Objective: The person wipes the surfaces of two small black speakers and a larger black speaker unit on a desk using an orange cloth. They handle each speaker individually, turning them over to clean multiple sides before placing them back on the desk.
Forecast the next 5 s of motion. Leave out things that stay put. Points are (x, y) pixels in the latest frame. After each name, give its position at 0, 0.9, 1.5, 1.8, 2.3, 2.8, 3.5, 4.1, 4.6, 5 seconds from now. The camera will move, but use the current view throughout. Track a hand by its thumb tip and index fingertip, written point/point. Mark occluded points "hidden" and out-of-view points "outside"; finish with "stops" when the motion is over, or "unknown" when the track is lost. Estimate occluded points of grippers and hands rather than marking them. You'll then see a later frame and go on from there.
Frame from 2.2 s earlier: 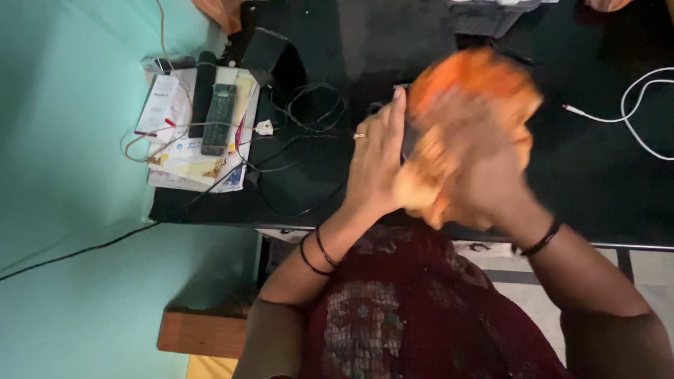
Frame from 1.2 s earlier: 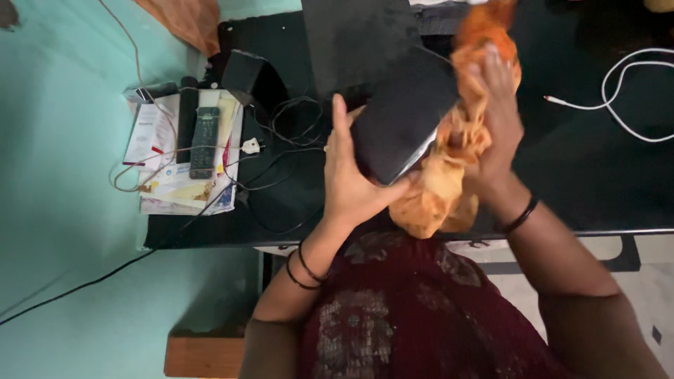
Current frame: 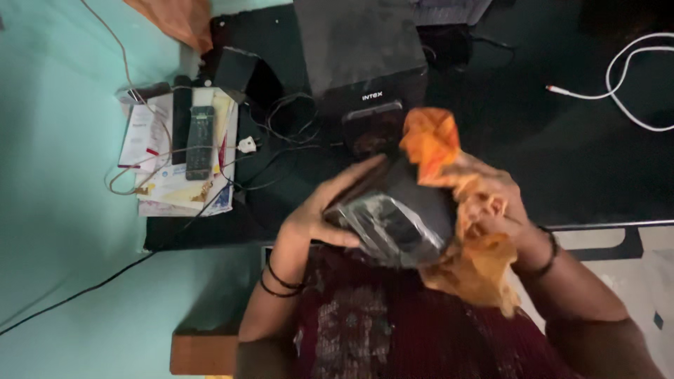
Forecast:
orange cloth: (469, 221) (467, 263) (465, 253) (464, 244) (442, 198) (405, 232) (457, 252) (484, 203) (471, 202) (473, 206)
small black speaker with plastic film: (395, 213) (422, 279) (423, 280) (394, 241) (406, 236) (368, 152) (466, 184) (580, 134) (552, 122) (550, 123)
left hand: (350, 246)/(376, 162) (404, 295)/(399, 172) (396, 287)/(382, 178) (368, 266)/(363, 200) (365, 244)/(374, 200) (330, 183)/(373, 168) (439, 237)/(405, 156) (431, 215)/(421, 174) (417, 215)/(410, 179) (409, 209)/(405, 178)
right hand: (470, 207)/(440, 179) (446, 270)/(398, 249) (438, 257)/(400, 250) (472, 262)/(428, 226) (431, 165)/(400, 181) (397, 227)/(395, 183) (474, 218)/(458, 202) (537, 165)/(607, 160) (511, 148)/(578, 147) (515, 162)/(554, 152)

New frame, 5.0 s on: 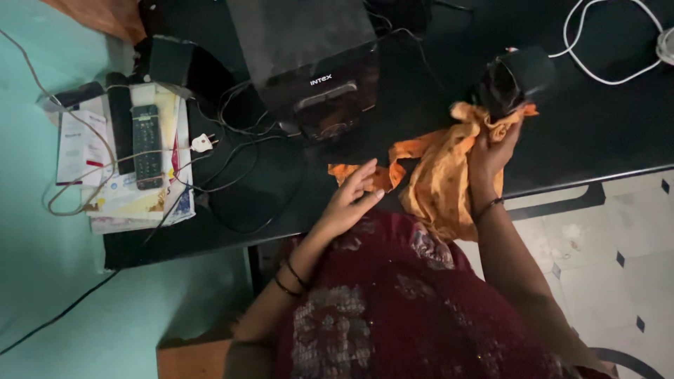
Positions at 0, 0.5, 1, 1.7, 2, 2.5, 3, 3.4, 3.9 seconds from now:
orange cloth: (448, 177) (450, 173) (407, 28) (292, 40) outside (282, 57) (307, 21) (283, 27) outside
small black speaker with plastic film: (514, 82) (465, 93) stops
left hand: (380, 193)/(373, 160) (368, 197)/(365, 169) (335, 168)/(335, 149) (287, 205)/(277, 193) (287, 201)/(275, 189) (282, 203)/(267, 192) (263, 200)/(248, 190) (265, 200)/(251, 190) (271, 199)/(258, 189)
right hand: (485, 126)/(522, 110) (497, 128)/(518, 123) outside (252, 33)/outside outside (247, 56)/(230, 24) outside (278, 20)/outside outside

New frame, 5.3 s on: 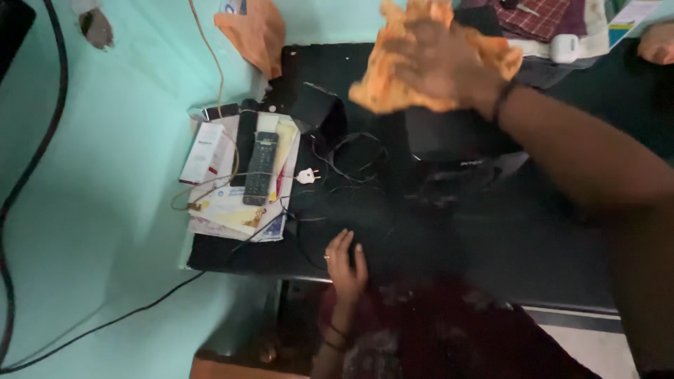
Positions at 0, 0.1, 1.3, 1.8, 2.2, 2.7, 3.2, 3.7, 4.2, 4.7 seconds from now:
orange cloth: (416, 68) (421, 85) (421, 173) (456, 100) (423, 128) (433, 84) (425, 113) (478, 139) (440, 150) (515, 256)
left hand: (357, 245)/(350, 232) (357, 245)/(350, 232) (391, 165)/(391, 141) (468, 154)/(441, 88) (434, 185)/(423, 144) (343, 241)/(336, 225) (352, 241)/(346, 229) (357, 242)/(351, 229) (356, 243)/(349, 230) (418, 200)/(383, 156)
right hand: (397, 71)/(389, 42) (399, 98)/(390, 68) (431, 180)/(432, 121) (434, 109)/(430, 65) (405, 139)/(390, 111) (421, 82)/(413, 56) (411, 108)/(397, 87) (476, 124)/(465, 96) (440, 124)/(425, 96) (666, 128)/(656, 109)

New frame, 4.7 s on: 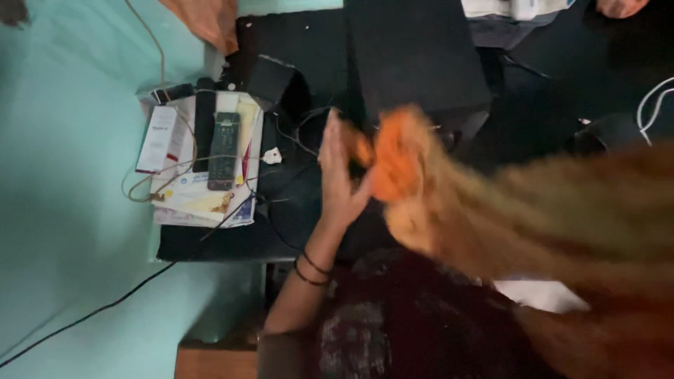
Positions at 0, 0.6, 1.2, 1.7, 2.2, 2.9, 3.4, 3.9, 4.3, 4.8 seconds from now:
orange cloth: (474, 211) (453, 160) (458, 164) (443, 156) (417, 133) (457, 149) (445, 165) (449, 172) (455, 144) (439, 169)
left hand: (381, 165)/(343, 122) (364, 216)/(363, 202) (334, 231)/(327, 218) (329, 231)/(326, 219) (328, 224)/(326, 212) (333, 231)/(331, 216) (328, 238)/(328, 224) (334, 240)/(331, 226) (333, 225)/(326, 209) (328, 216)/(321, 200)
right hand: (605, 67)/(597, 50) (418, 62)/(411, 49) (408, 94)/(393, 70) (354, 87)/(337, 66) outside (433, 27)/outside (432, 36)/outside (409, 61)/(421, 21) (391, 36)/(392, 2) (401, 110)/(399, 74)

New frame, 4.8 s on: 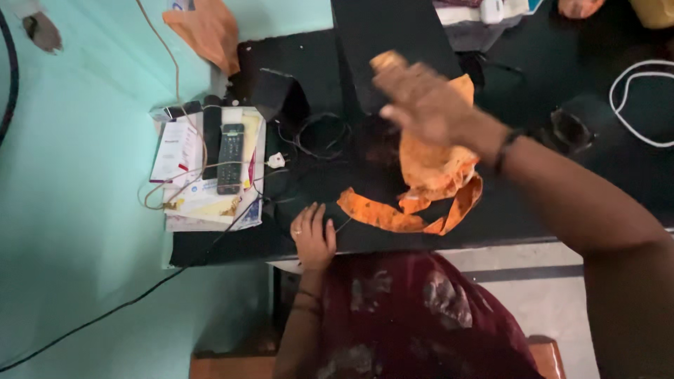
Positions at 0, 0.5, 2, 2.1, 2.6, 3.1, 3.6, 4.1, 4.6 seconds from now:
orange cloth: (434, 163) (420, 169) (436, 176) (435, 173) (422, 182) (420, 175) (417, 174) (402, 180) (412, 163)
left hand: (329, 220)/(321, 205) (326, 219)/(318, 205) (369, 102)/(361, 66) (367, 101)/(360, 64) (342, 157)/(318, 120) (342, 222)/(324, 202) (345, 221)/(330, 200) stops
right hand: (392, 108)/(388, 74) (383, 107)/(383, 79) (365, 142)/(385, 101) (370, 137)/(386, 99) (390, 131)/(412, 91) (380, 119)/(404, 79) (369, 118)/(393, 80) (336, 133)/(351, 87) (380, 78)/(397, 46)

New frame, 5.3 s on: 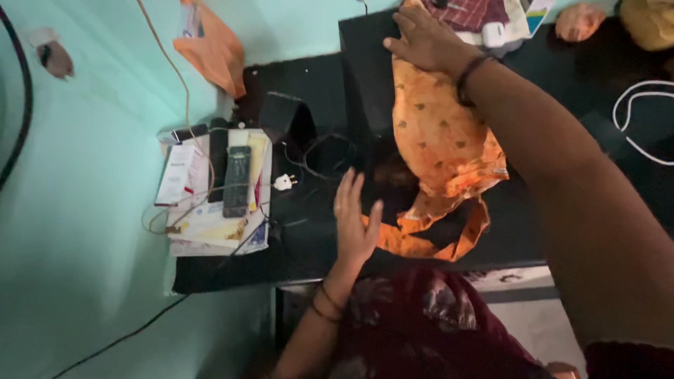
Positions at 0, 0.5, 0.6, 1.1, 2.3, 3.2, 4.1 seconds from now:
orange cloth: (444, 142) (437, 133) (438, 138) (429, 185) (413, 215) (437, 220) (427, 217)
large black Intex speaker unit: (395, 105) (401, 109) (401, 114) (411, 112) (413, 121) stops
left hand: (375, 203)/(356, 176) (392, 175)/(364, 147) (391, 181)/(363, 154) (378, 203)/(354, 176) (344, 228)/(329, 211) (381, 174)/(371, 143) (358, 171)/(355, 133)
right hand: (390, 45)/(399, 14) (383, 37)/(398, 11) (383, 40)/(398, 14) (354, 126)/(348, 90) (387, 157)/(388, 132) (434, 185)/(466, 158) (362, 196)/(369, 163)

